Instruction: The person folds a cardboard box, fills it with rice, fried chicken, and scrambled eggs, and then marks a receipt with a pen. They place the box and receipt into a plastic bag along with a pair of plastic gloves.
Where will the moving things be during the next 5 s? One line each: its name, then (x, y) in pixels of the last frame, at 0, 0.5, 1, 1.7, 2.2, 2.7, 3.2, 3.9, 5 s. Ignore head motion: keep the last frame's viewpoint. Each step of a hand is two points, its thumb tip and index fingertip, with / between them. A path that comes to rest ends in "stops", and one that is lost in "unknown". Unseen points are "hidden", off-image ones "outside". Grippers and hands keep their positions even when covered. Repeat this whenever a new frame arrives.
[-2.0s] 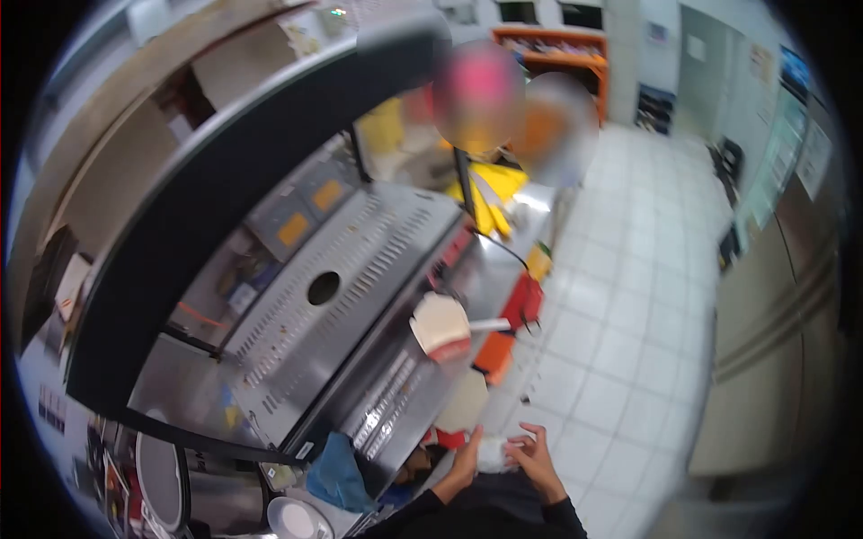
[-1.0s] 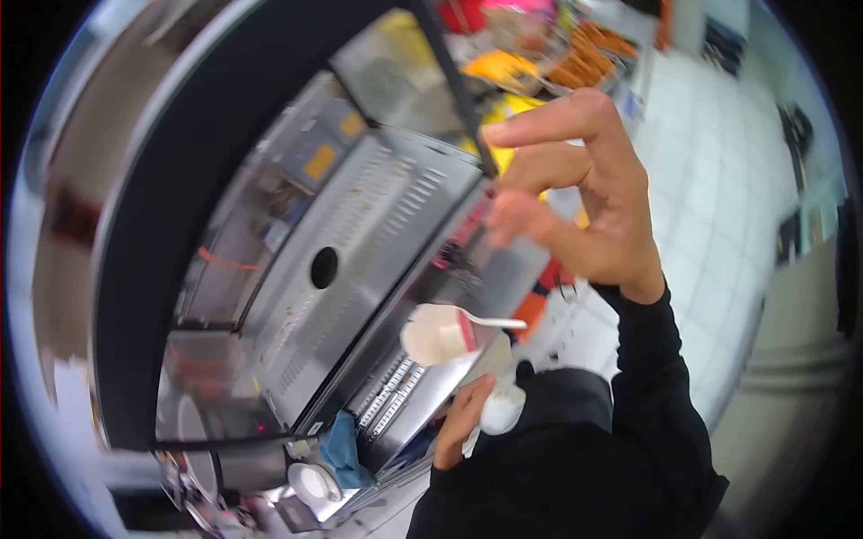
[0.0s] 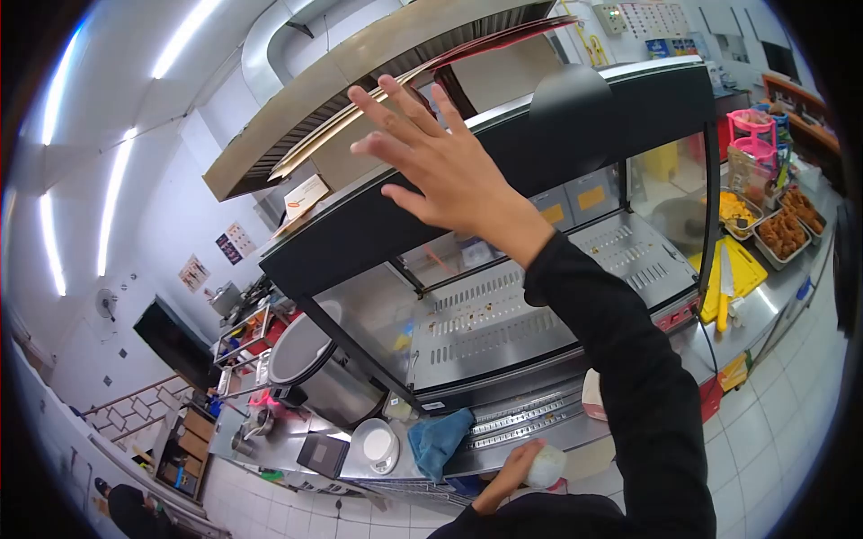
wrapped white rice ball: (545, 466) (337, 337) (307, 273) (268, 165) (275, 177) (314, 234) (711, 396) (769, 300) hidden
red and white cardboard meal box: hidden hidden hidden (382, 169) (420, 193) (556, 171) (729, 406) (776, 297) (778, 284)
white paper receipt: hidden hidden hidden hidden (736, 316) (736, 316) (736, 316) hidden (764, 281)
left hand: (539, 441)/(550, 452) (327, 301)/(328, 284) unknown
right hand: (397, 183)/(373, 156) (358, 138)/(332, 133) unknown

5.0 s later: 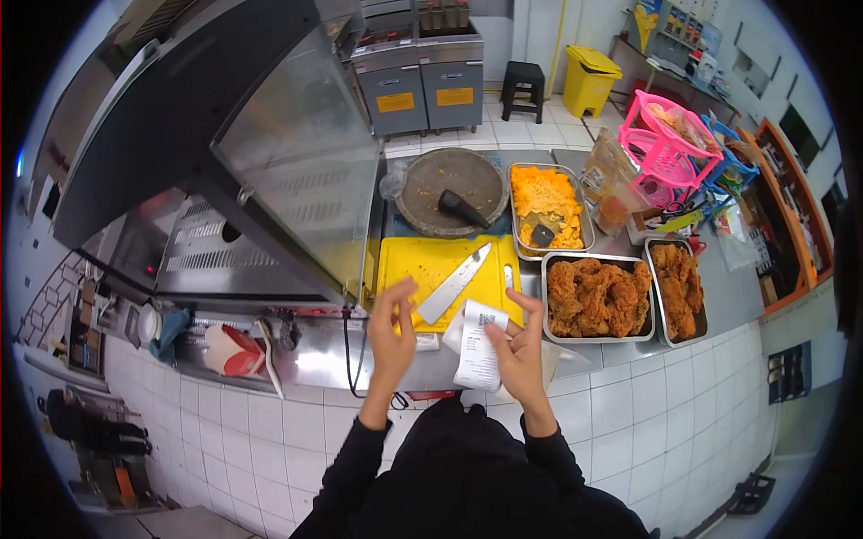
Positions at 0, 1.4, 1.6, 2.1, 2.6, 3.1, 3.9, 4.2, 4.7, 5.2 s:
white paper receipt: (480, 346) (556, 305) (542, 300) (507, 258) (513, 259) (554, 270) (687, 351) (706, 392) (699, 381) (693, 383)
crumpled clear plastic bag: (392, 182) (392, 182) (392, 182) (392, 182) (401, 180) (412, 186) (613, 248) (614, 229) (566, 255) (610, 289)
left hand: (410, 305)/(414, 285) (569, 324)/(575, 285) (575, 322)/(594, 260) (532, 258)/(533, 179) (411, 191)/(398, 168) (424, 186)/(418, 193) (643, 244)/(643, 243) (651, 234)/(645, 231) (595, 267)/(597, 251) (630, 313)/(629, 284)
right hand: (487, 329)/(507, 295) (632, 274)/(605, 216) (603, 251)/(572, 196) (540, 202)/(556, 190) (545, 199)/(564, 184) (608, 219)/(624, 205) (728, 333)/(737, 333) (739, 377)/(745, 381) (734, 364)/(739, 369) (729, 366)/(734, 369)

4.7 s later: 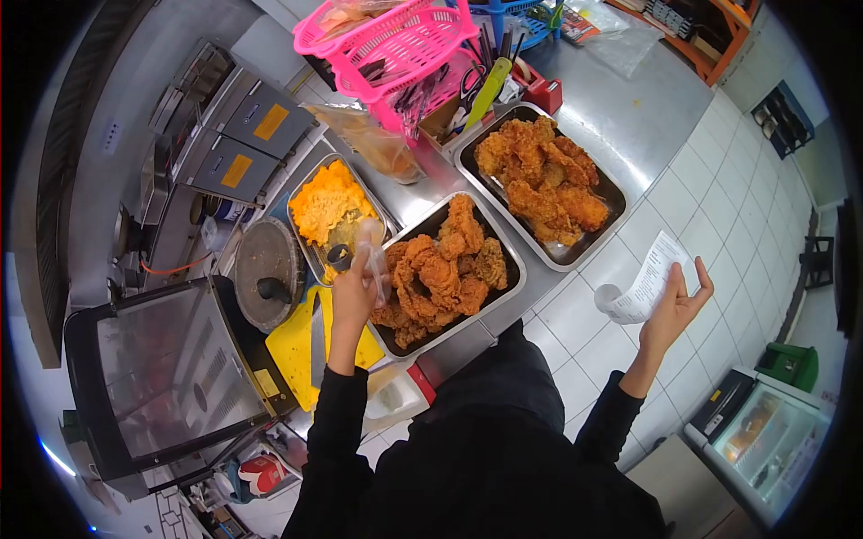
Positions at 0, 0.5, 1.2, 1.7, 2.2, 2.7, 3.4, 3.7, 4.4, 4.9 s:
white paper receipt: (645, 283) (635, 295) (568, 307) (461, 343) (426, 363) (427, 330) (425, 302) (397, 271) (410, 262) (416, 264)
crumpled clear plastic bag: (371, 259) (443, 256) (348, 418) (375, 393) (256, 348) (330, 238) (326, 199) (313, 201) (342, 201) (341, 218)
fried chicken piece: hidden (449, 278) (370, 426) (405, 381) (403, 389) stops
left hand: (380, 275)/(371, 255) (461, 288)/(431, 262) (372, 437)/(352, 400) (397, 403)/(372, 396) (248, 351)/(250, 355) (338, 235)/(323, 236) (330, 199)/(318, 192) (321, 202)/(312, 199) (348, 210)/(345, 201) (346, 224)/(346, 218)
right hand: (678, 266)/(696, 259) (666, 278)/(684, 269) (590, 275)/(612, 254) (474, 303)/(492, 270) (435, 334)/(449, 300) (442, 306)/(467, 281) (444, 273)/(466, 253) (394, 226)/(392, 197) (385, 222)/(377, 201) (385, 225)/(381, 205)

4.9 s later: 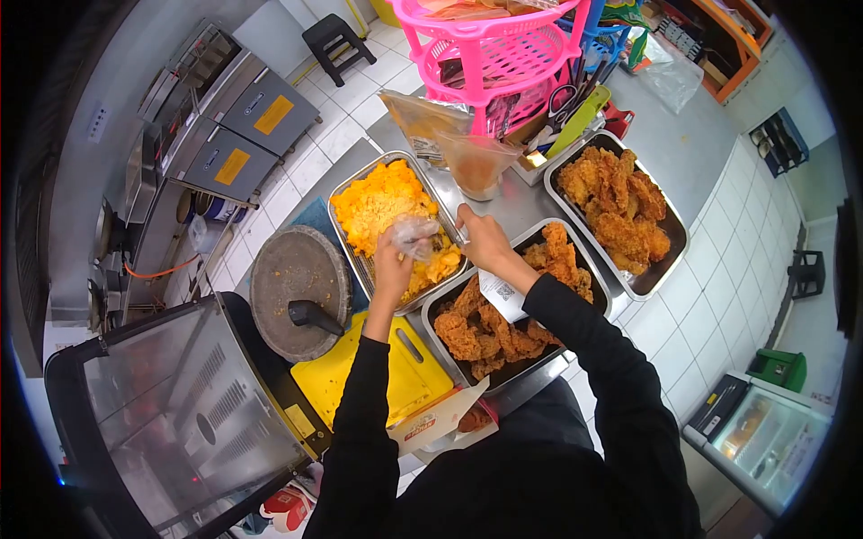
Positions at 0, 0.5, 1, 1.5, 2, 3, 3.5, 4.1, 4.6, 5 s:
white paper receipt: (502, 292) (500, 292) (496, 295) (505, 281) (503, 291) (477, 295) (505, 291) (493, 424) stops
crumpled clear plastic bag: (415, 237) (404, 263) (407, 253) (394, 250) (399, 267) (375, 259) (309, 334) (408, 485) (448, 464) (320, 433)
metal serving scoop: hidden hidden hidden (420, 239) (418, 244) (412, 255) (347, 323) (420, 458) (430, 444) (331, 403)
portion of scrambled eggs: hidden hidden hidden hidden hidden (418, 254) (358, 299) (422, 447) (440, 420) (440, 423)
left hand: (420, 244)/(419, 237) (418, 273)/(413, 271) (416, 260)/(416, 259) (393, 248)/(407, 252) (400, 281)/(404, 275) (375, 257)/(390, 261) (306, 337)/(331, 328) (409, 482)/(418, 471) (458, 460)/(448, 458) (331, 430)/(333, 418)
right hand: (464, 246)/(463, 224) (472, 242)/(463, 225) (459, 249)/(456, 221) (455, 250)/(455, 211) (466, 256)/(461, 224) (419, 255)/(420, 210) (452, 247)/(459, 198) (443, 408)/(431, 399) (445, 407)/(435, 398) (451, 407)/(443, 394)

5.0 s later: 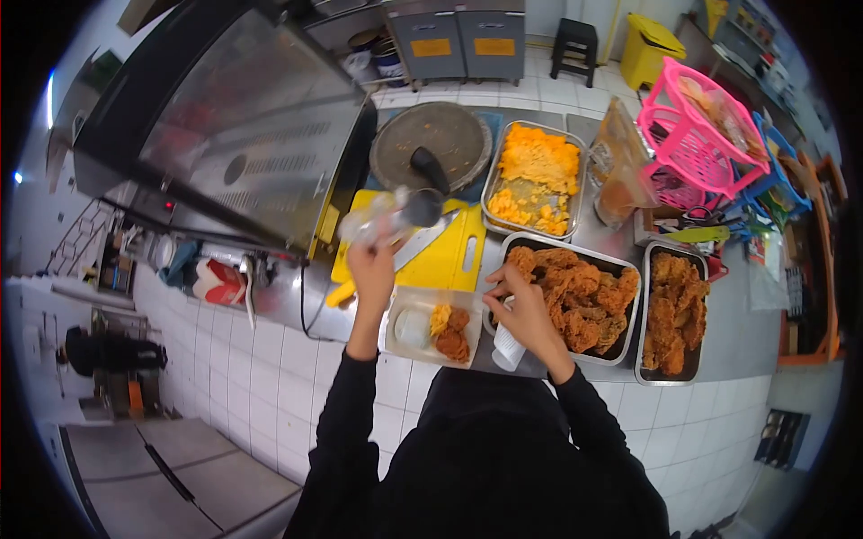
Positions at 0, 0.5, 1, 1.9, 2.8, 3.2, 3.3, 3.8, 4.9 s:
wrapped white rice ball: (411, 327) (411, 327) (411, 327) (411, 327) (411, 327) (411, 327) (411, 327) (411, 327) (407, 350)
red and white cardboard meal box: (433, 325) (436, 328) (435, 327) (435, 325) (438, 322) (444, 321) (444, 319) (440, 333) (427, 345)
white paper receipt: (508, 342) (521, 344) (521, 334) (531, 360) (514, 340) (524, 333) (521, 322) (501, 335) (537, 417)
crumpled clear plastic bag: (375, 224) (510, 182) (514, 199) (429, 155) (389, 229) (519, 177) (527, 188) (540, 178) (531, 187)
metal serving scoop: (421, 208) hidden hidden (464, 183) (445, 210) (545, 181) (553, 184) (561, 196) (561, 196)
portion of scrambled eggs: (440, 319) (440, 319) (440, 319) (440, 319) (440, 319) (440, 319) (440, 319) (440, 319) (431, 337)
left hand: (390, 227)/(394, 226) (503, 186)/(501, 184) (502, 195)/(504, 193) (426, 149)/(437, 158) (414, 230)/(413, 224) (518, 189)/(514, 183) (520, 189)/(518, 186) (526, 177)/(529, 173) (378, 333)/(383, 330)
right hand: (489, 297)/(497, 280) (522, 301)/(534, 289) (534, 294)/(547, 282) (509, 318)/(527, 289) (501, 300)/(512, 282) (522, 309)/(537, 292) (521, 315)/(538, 291) (502, 377)/(526, 326) (534, 458)/(566, 407)

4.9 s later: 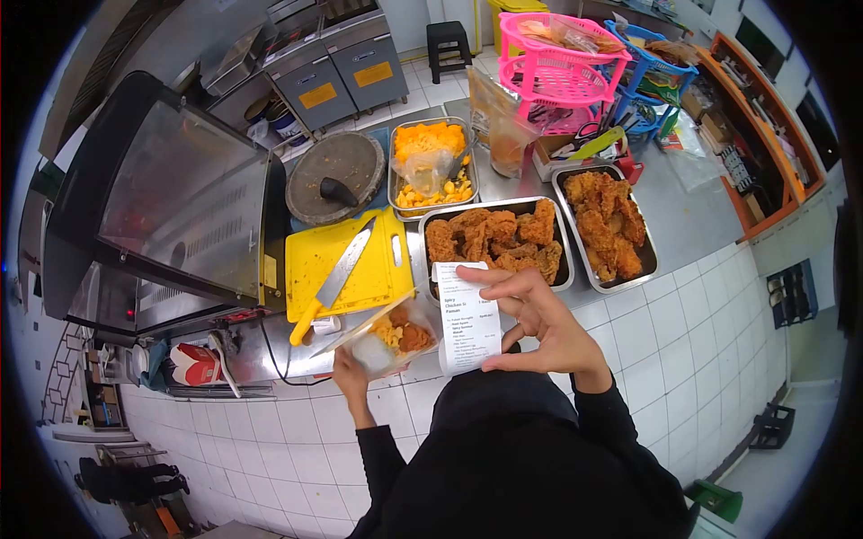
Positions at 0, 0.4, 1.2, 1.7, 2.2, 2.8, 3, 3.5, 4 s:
wrapped white rice ball: (372, 353) (442, 324) (665, 218) stops
red and white cardboard meal box: (386, 340) (476, 296) (676, 208) stops
white paper receipt: (468, 318) (636, 271) (769, 225) (763, 186) (766, 179) (762, 166) stops
fried chicken piece: (411, 333) (506, 304) (684, 225) stops
portion of scrambled eggs: (387, 331) (468, 293) (673, 211) stops
clear packet of orange sauce: hidden hidden (652, 36) (603, 38) (717, 154) (673, 202) stops
left hand: (341, 347)/(346, 346) (393, 292)/(401, 299) (662, 204)/(644, 198) (573, 35)/(546, 42) (694, 133)/(691, 136) (683, 160)/(676, 170) (671, 130)/(665, 131) (634, 127)/(628, 121) (697, 143)/(697, 140)
right hand: (492, 365)/(487, 294) (647, 317)/(661, 251) (771, 253)/(784, 222) (762, 212)/(777, 184) (768, 200)/(775, 173) (767, 186)/(768, 158) stops

